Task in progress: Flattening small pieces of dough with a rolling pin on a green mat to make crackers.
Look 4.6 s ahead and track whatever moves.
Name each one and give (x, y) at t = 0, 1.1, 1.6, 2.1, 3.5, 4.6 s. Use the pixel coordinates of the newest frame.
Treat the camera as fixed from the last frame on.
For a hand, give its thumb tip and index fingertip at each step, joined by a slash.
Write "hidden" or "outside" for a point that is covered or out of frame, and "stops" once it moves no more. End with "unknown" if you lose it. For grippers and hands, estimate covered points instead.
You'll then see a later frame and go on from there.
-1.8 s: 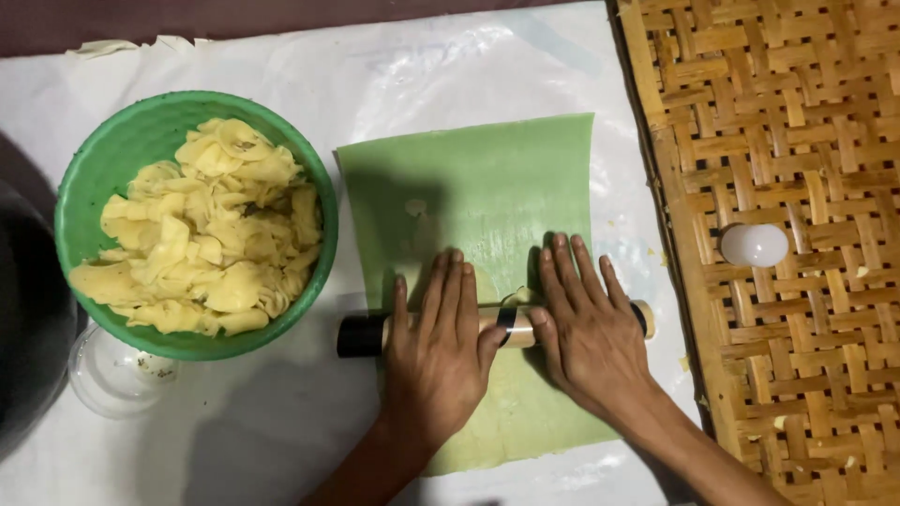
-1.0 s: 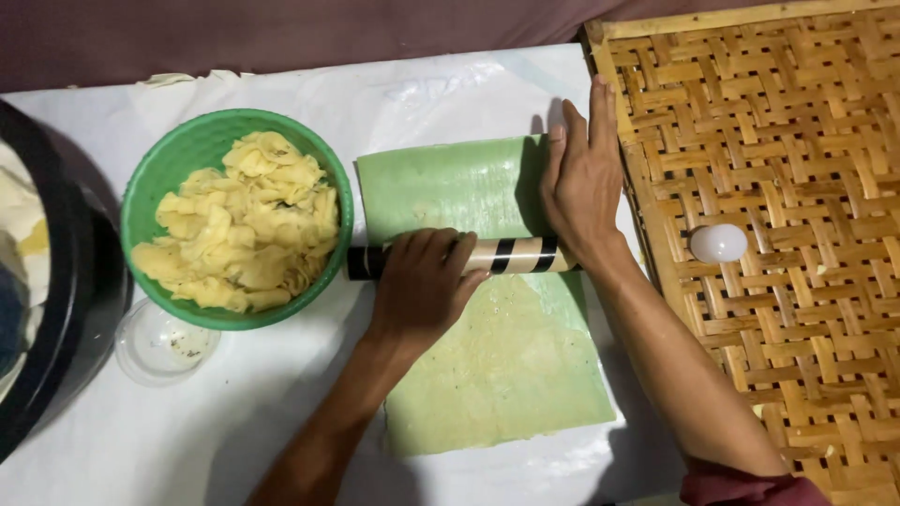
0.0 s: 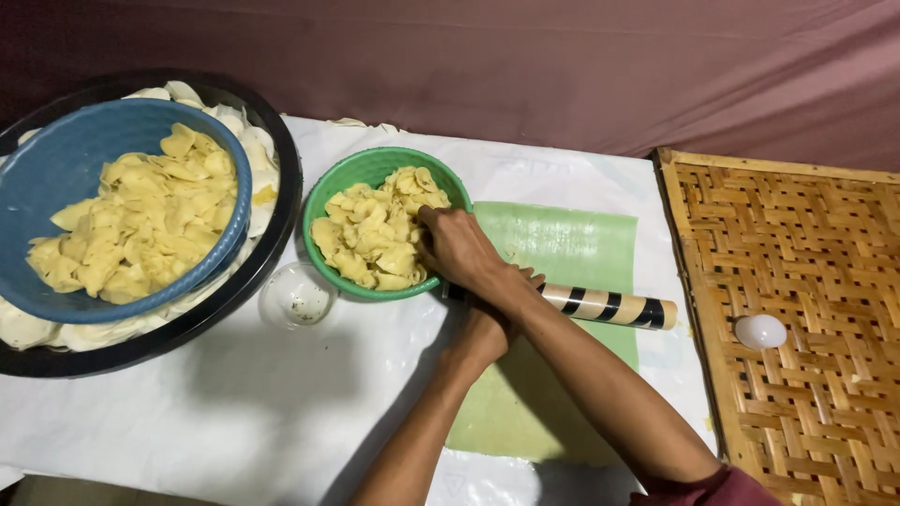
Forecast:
wooden rolling pin with black stripes: (560, 299) (563, 305) (565, 309) (587, 288) (562, 366) (568, 346)
small piece of yellow dough: hidden hidden (544, 260) (579, 355) (574, 343) hidden
left hand: (490, 291)/(491, 286) (523, 299)/(522, 303) (535, 327)/(537, 297) (558, 314)/(553, 276) (537, 369)/(555, 343) (582, 319)/(571, 263)
right hand: (424, 248)/(422, 237) (434, 256)/(433, 251) (547, 266)/(551, 239) (575, 369)/(573, 365) (604, 402)/(605, 354) (601, 327)/(620, 293)

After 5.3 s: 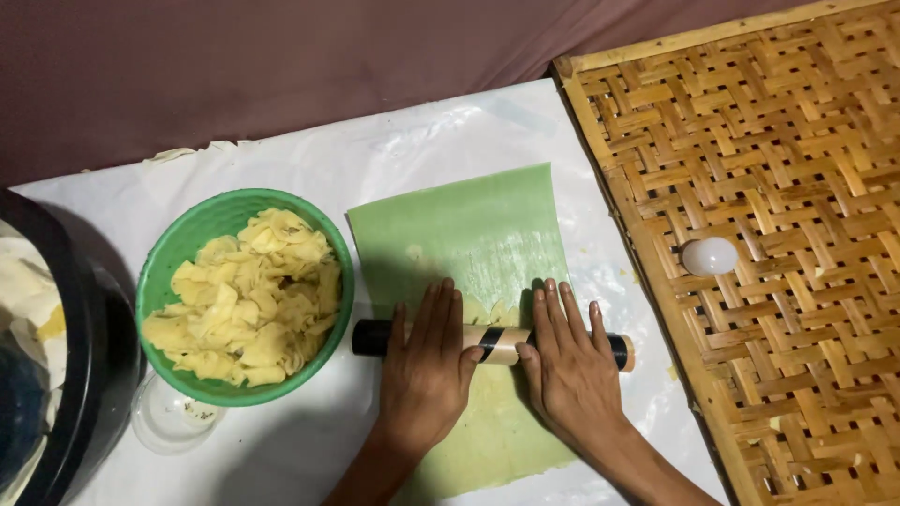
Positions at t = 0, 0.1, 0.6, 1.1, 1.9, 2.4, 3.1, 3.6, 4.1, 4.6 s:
wooden rolling pin with black stripes: (492, 344) (488, 329) (479, 290) (487, 298) (481, 237) (488, 258) (480, 426) (474, 383) (473, 370) (474, 378)
left hand: (480, 348)/(457, 296) (476, 321)/(455, 273) (482, 243)/(445, 184) (487, 295)/(464, 241) (493, 204)/(464, 160) (478, 280)/(479, 238) (462, 443)/(458, 411) (468, 373)/(435, 317) (470, 356)/(433, 301) (472, 375)/(437, 321)
right hand: (521, 346)/(537, 292) (518, 321)/(537, 268) (510, 235)/(536, 189) (516, 240)/(541, 198) (499, 183)/(514, 143) (523, 190)/(519, 180) (523, 416)/(517, 370) (505, 365)/(512, 309) (499, 353)/(510, 293) (497, 374)/(513, 312)

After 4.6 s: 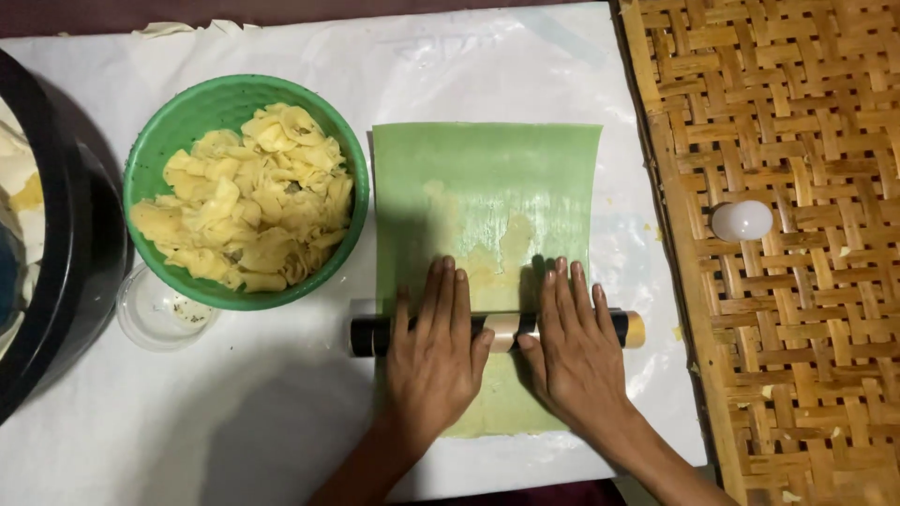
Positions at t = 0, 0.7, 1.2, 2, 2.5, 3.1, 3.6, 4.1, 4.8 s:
wooden rolling pin with black stripes: (496, 333) (490, 321) (491, 279) (490, 244) (503, 234) (502, 246) (498, 241) (513, 256) (520, 325)
small piece of yellow dough: hidden hidden hidden hidden hidden (322, 209) (518, 323) hidden hidden
left hand: (496, 329)/(466, 269) (482, 343)/(461, 287) (494, 259)/(456, 203) (413, 283)/(405, 283) (412, 265)/(406, 264) (433, 273)/(429, 269) (454, 268)/(458, 228) (464, 287)/(467, 247) (452, 351)/(483, 313)
right hand: (518, 332)/(544, 271) (519, 288)/(545, 228) (513, 260)/(524, 205) (336, 224)/(329, 204) (308, 201)/(329, 210) (340, 211)/(331, 199) (523, 324)/(521, 315) (518, 341)/(503, 313) (557, 342)/(556, 306)

